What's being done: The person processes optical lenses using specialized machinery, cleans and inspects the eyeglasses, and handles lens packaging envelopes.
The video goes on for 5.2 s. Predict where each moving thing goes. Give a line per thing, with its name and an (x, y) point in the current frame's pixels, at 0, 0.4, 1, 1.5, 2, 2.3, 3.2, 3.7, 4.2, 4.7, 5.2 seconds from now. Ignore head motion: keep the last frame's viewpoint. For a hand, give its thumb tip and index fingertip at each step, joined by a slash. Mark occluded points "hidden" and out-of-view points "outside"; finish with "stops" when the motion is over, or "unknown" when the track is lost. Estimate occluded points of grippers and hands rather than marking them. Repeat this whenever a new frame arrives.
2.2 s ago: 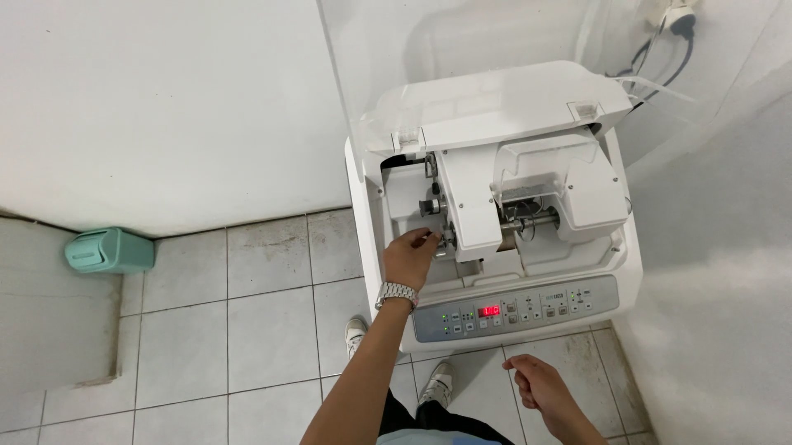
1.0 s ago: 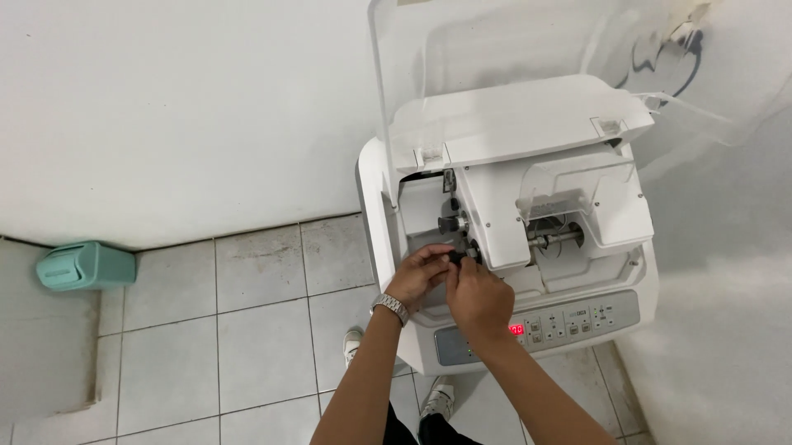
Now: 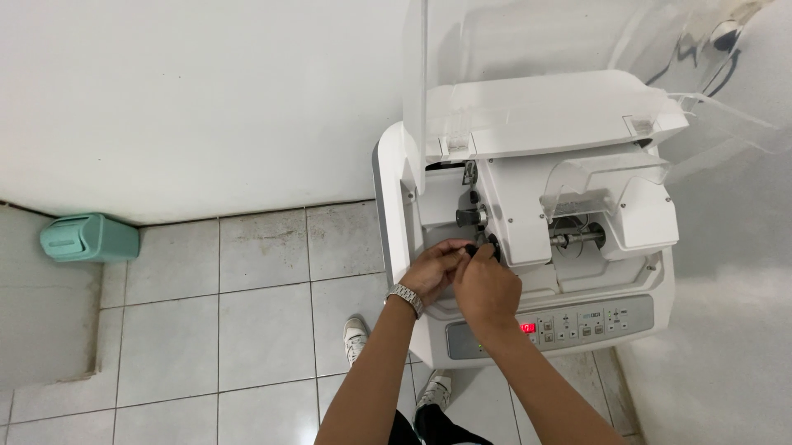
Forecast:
black clamp knob: (471, 251) (471, 250) (472, 251) (470, 251) (473, 252) (471, 250) (477, 253) (486, 259) (489, 258) stops
left hand: (465, 251)/(470, 243) (465, 252)/(473, 240) (464, 254)/(473, 241) (467, 252)/(474, 241) (466, 251)/(473, 242) (466, 252)/(472, 242) (471, 250)/(475, 248) (456, 234)/(475, 245) (469, 241)/(480, 245) (460, 230)/(467, 264) (465, 231)/(471, 273)
right hand: (469, 255)/(478, 267) (467, 255)/(475, 269) (468, 256)/(476, 270) (468, 257)/(475, 267) (470, 259)/(478, 266) (467, 259)/(475, 256) (500, 384)/(499, 393) (540, 412)/(538, 426) unknown

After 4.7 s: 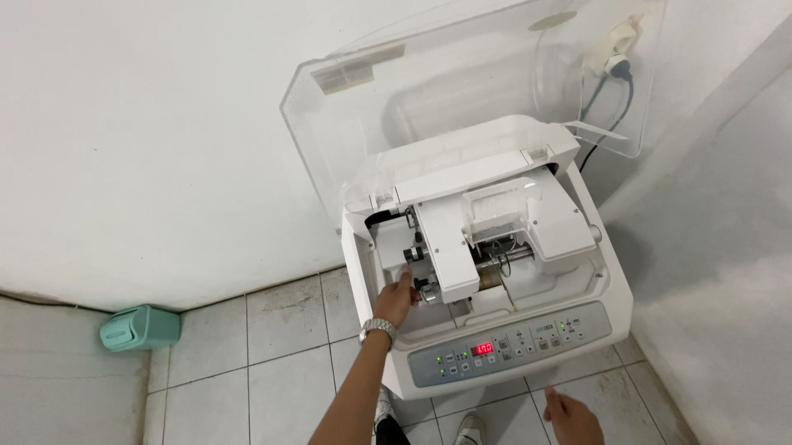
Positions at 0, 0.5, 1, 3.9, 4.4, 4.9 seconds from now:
small clear shaped lens: hidden hidden hidden (11, 418) outside outside
left hand: (403, 267)/(417, 296) (409, 267)/(423, 304) (422, 283)/(420, 297) unknown
right hand: (548, 385)/(548, 422) (539, 343)/(556, 377) (545, 342)/(548, 374) (8, 421)/(8, 418) outside outside

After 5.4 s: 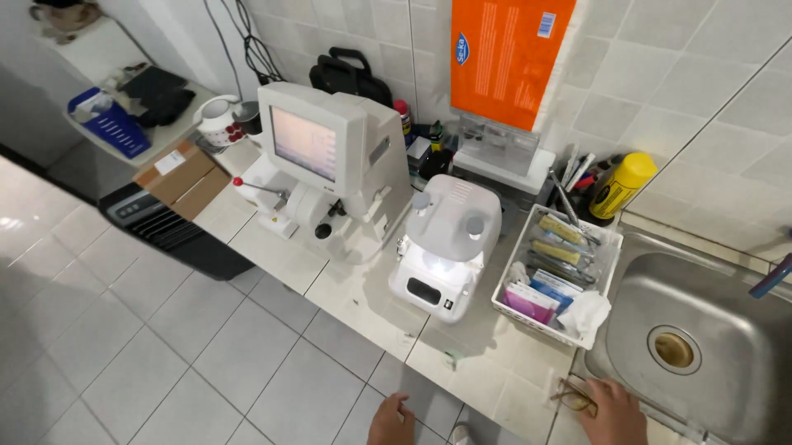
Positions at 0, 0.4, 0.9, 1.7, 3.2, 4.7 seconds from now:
brown eyeglasses with clear bag and yellow note: (574, 397) (562, 388) (499, 342) stops
clear round lens with block: (406, 335) (407, 344) (383, 321) (422, 203) (420, 204) (402, 270)
left hand: (405, 408)/(407, 397) (414, 349)/(409, 326) (392, 313)/(373, 327) (420, 197)/(422, 202) (423, 210)/(426, 196) (412, 246)/(400, 256)
right hand: (579, 409)/(588, 383) (584, 407)/(580, 397) (488, 306)/(487, 290) (414, 201)/(424, 193) (415, 207)/(418, 207) (407, 255)/(408, 261)

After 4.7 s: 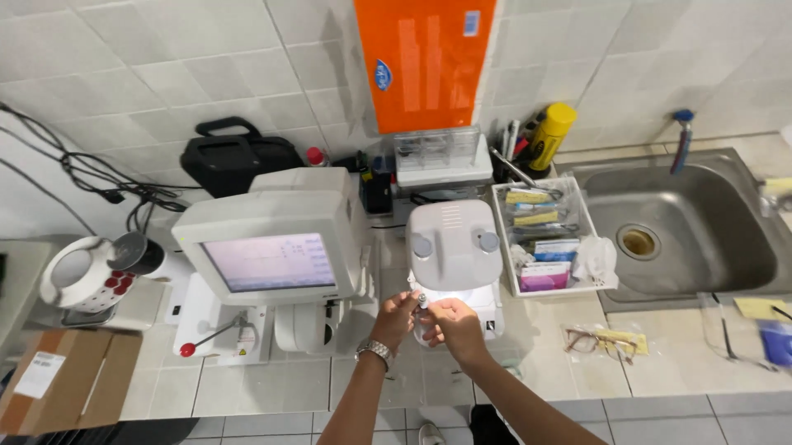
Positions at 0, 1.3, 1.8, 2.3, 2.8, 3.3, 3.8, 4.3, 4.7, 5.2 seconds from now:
brown eyeglasses with clear bag and yellow note: (604, 344) (578, 333) (566, 320) (555, 343) stops
black-framed eyeglasses: (740, 334) (740, 334) (740, 334) (740, 334) (740, 334) (740, 334) (740, 334) (740, 334) (738, 359) (696, 435)
clear round lens with block: (424, 321) (540, 380) (521, 376) (502, 408) (482, 431) (515, 423) (589, 359) (574, 363) (579, 369) (579, 369)
clear round lens with block: (512, 370) (512, 370) (512, 370) (512, 370) (507, 371) (578, 397) (595, 362) (575, 366) (579, 371) (579, 371)
left hand: (419, 292)/(414, 308) (548, 381)/(543, 380) (527, 388)/(521, 376) (507, 405)/(496, 398) (485, 430)/(474, 418) (519, 421)/(511, 421) (595, 368)/(584, 356) (581, 367)/(565, 352) (720, 359)/(681, 327) (706, 443)/(681, 425)
right hand: (429, 306)/(430, 311) (583, 346)/(576, 336) (582, 353)/(571, 338) (569, 363)/(555, 352) (506, 382)/(507, 368) (571, 401)/(559, 391) (601, 374)/(586, 356) (776, 381)/(785, 358) (777, 388)/(774, 381) (706, 438)/(711, 439)

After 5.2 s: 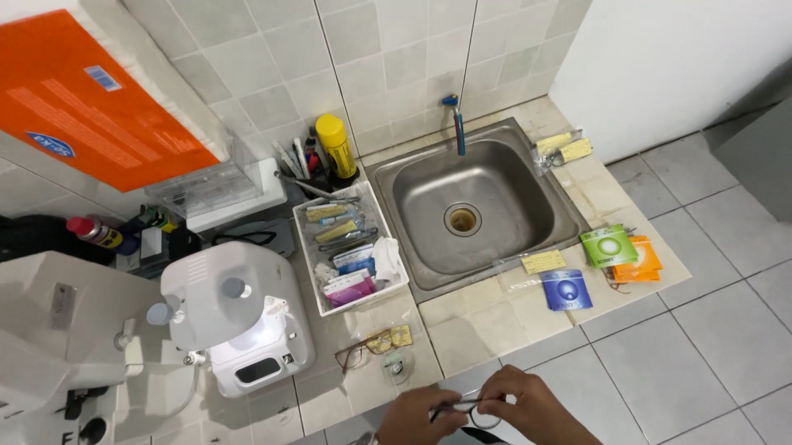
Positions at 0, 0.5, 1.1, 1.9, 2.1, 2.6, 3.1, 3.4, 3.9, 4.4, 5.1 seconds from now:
black-framed eyeglasses: (468, 408) (422, 394) (460, 341) (479, 308) stops
clear plastic bag with yellow note: (535, 266) (540, 264) (475, 308) (482, 312) stops
blue lens envelope: (566, 290) (566, 290) (566, 290) (556, 318) (531, 352) (460, 359) (440, 363) (421, 388) (432, 402) (463, 375) (503, 372)
blue lens envelope: hidden hidden hidden hidden (543, 375) (537, 318) (543, 320) (542, 307) (546, 310) (536, 306) (549, 305)
left hand: (466, 416)/(462, 401) (419, 400)/(414, 393) (466, 348)/(453, 336) (524, 332)/(504, 320) (507, 349)/(512, 345) (433, 368)/(429, 356) (417, 380)/(412, 372) (401, 404)/(396, 397) (423, 412)/(402, 408) (454, 380)/(435, 371) (489, 375)/(465, 350)
right hand: (477, 408)/(481, 407) (545, 287)/(543, 267) (475, 348)/(478, 337) (567, 324)/(549, 306) (541, 356)/(518, 332) (542, 320)/(529, 299) (551, 319)/(537, 303) (546, 303)/(542, 292) (551, 306)/(540, 292) (529, 303)/(517, 289) (505, 336)/(500, 360)

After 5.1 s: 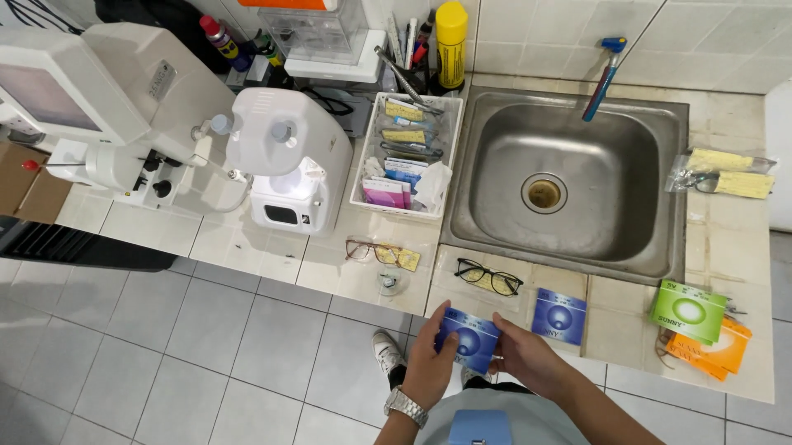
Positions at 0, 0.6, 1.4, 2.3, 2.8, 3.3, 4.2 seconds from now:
blue lens envelope: (468, 340) (468, 344) (494, 366) (466, 342) (489, 362) (511, 369) (491, 376)
blue lens envelope: (559, 316) (559, 316) (559, 316) (533, 356) (500, 350) (519, 360) (500, 369)
left hand: (452, 333)/(447, 302) (474, 373)/(451, 308) (499, 397)/(501, 342) (488, 337)/(461, 320) (506, 374)/(489, 312) (543, 407)/(495, 316) (490, 406)/(494, 326)
right hand: (491, 313)/(474, 330) (480, 323)/(486, 316) (495, 357)/(487, 341) (530, 351)/(530, 326) (496, 334)/(480, 340) (513, 335)/(499, 325) (490, 368)/(477, 354)

